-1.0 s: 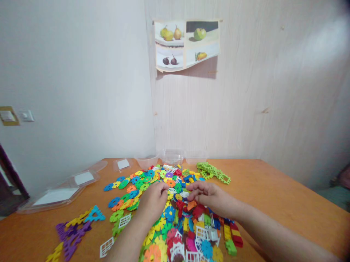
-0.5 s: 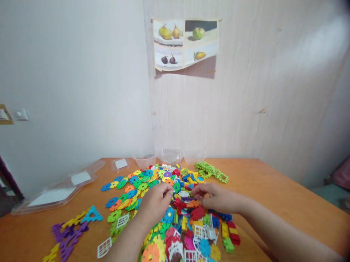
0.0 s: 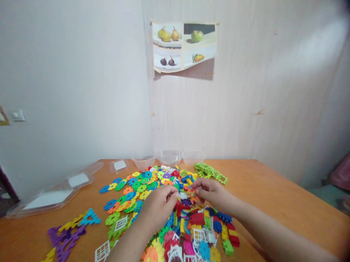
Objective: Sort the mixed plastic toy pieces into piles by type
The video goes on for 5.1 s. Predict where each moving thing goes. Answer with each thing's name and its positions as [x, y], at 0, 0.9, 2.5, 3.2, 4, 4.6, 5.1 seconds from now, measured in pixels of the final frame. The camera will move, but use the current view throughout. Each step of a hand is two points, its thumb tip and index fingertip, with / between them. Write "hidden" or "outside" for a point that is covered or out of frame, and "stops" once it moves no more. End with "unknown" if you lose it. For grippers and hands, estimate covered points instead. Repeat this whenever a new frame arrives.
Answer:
orange triangle piece: [189, 193] [85, 193] [76, 217] stops
left hand: [179, 193]/[180, 199] [98, 187]/[99, 186] [145, 182]/[143, 186] [158, 192]/[160, 189] [164, 187]/[164, 190] [155, 185]/[151, 195] [159, 189]/[156, 192]
right hand: [195, 191]/[192, 190] [199, 183]/[196, 183] [186, 248]/[174, 210] [184, 232]/[175, 208] [176, 241]/[168, 219] [183, 207]/[180, 195] [179, 168]/[181, 167]

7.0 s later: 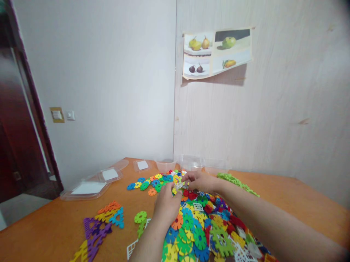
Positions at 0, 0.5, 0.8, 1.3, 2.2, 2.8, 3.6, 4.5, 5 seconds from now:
gray triangle piece: [180, 186] [186, 189] [180, 190] [174, 189] [144, 207] [120, 221] stops
gray square piece: hidden hidden hidden hidden hidden hidden [169, 180] [232, 176] [232, 177]
left hand: [179, 191]/[176, 185] [183, 190]/[185, 187] [173, 187]/[173, 182] [164, 181]/[163, 175] [120, 181]/[124, 178] [124, 183]/[132, 181] [142, 178]/[149, 179] [157, 176]/[157, 178] [157, 177]/[157, 178]
right hand: [190, 191]/[183, 185] [190, 190]/[184, 183] [189, 183]/[190, 185] [178, 183]/[180, 181] unknown

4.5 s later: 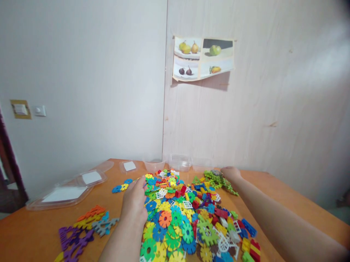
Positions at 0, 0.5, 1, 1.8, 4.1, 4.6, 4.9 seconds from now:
green triangle piece: hidden hidden hidden [147, 188] [112, 214] [100, 219] [93, 221]
left hand: [145, 177]/[145, 179] [145, 177]/[146, 179] [145, 178]/[145, 180] [75, 192]/[82, 188] [148, 179]/[147, 183] unknown
right hand: [219, 170]/[221, 168] [193, 177]/[195, 174] [189, 177]/[191, 175] [154, 180]/[155, 183] [201, 259]/outside [214, 188]/[208, 186] [221, 175]/[215, 171]

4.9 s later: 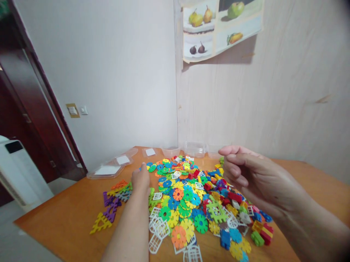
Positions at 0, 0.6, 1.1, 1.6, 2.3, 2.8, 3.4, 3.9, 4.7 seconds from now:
purple triangle piece: hidden hidden hidden hidden [203, 173] [183, 160] [166, 152] [147, 167] [108, 198]
left hand: [146, 162]/[148, 167] [188, 177]/[180, 172] [185, 179]/[182, 172] [181, 169]/[184, 169] [200, 177]/[199, 182] [181, 166]/[181, 172] [168, 161]/[166, 164] unknown
right hand: [228, 158]/[222, 154] [216, 192]/[214, 176] [205, 187]/[201, 183] [201, 175]/[198, 173] [206, 165]/[203, 157] [218, 164]/[218, 159] [250, 195]/[244, 186] [247, 197]/[239, 190] [242, 195]/[237, 189]

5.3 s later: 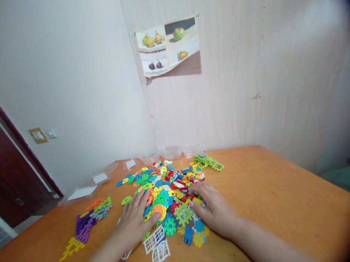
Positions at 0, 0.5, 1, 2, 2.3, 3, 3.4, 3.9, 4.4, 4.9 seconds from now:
green square piece: [184, 214] [184, 214] [182, 223] [217, 164] stops
left hand: [156, 213]/[149, 192] [156, 203]/[152, 190] [156, 203]/[152, 190] [152, 199]/[153, 192] [151, 198]/[151, 193] [146, 195]/[148, 194] [144, 195]/[145, 189] [157, 205]/[151, 190] [154, 204]/[154, 193] [153, 203]/[153, 194]
right hand: [193, 205]/[190, 191] [184, 223]/[181, 205] [186, 220]/[185, 211] [222, 156]/[224, 156] [220, 157]/[221, 157] [202, 185]/[202, 186] [186, 217]/[183, 204] [173, 221]/[169, 191] [165, 213]/[161, 189] [175, 186]/[176, 187]

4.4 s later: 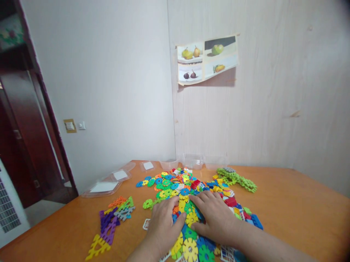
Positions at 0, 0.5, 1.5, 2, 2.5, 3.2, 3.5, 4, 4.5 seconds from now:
left hand: [183, 214]/[181, 200] [182, 213]/[180, 202] [180, 209]/[180, 202] [158, 173]/[158, 179] [172, 173]/[164, 175] unknown
right hand: [194, 227]/[189, 199] [204, 197]/[204, 199] [210, 194]/[206, 190] [206, 200]/[202, 195] stops

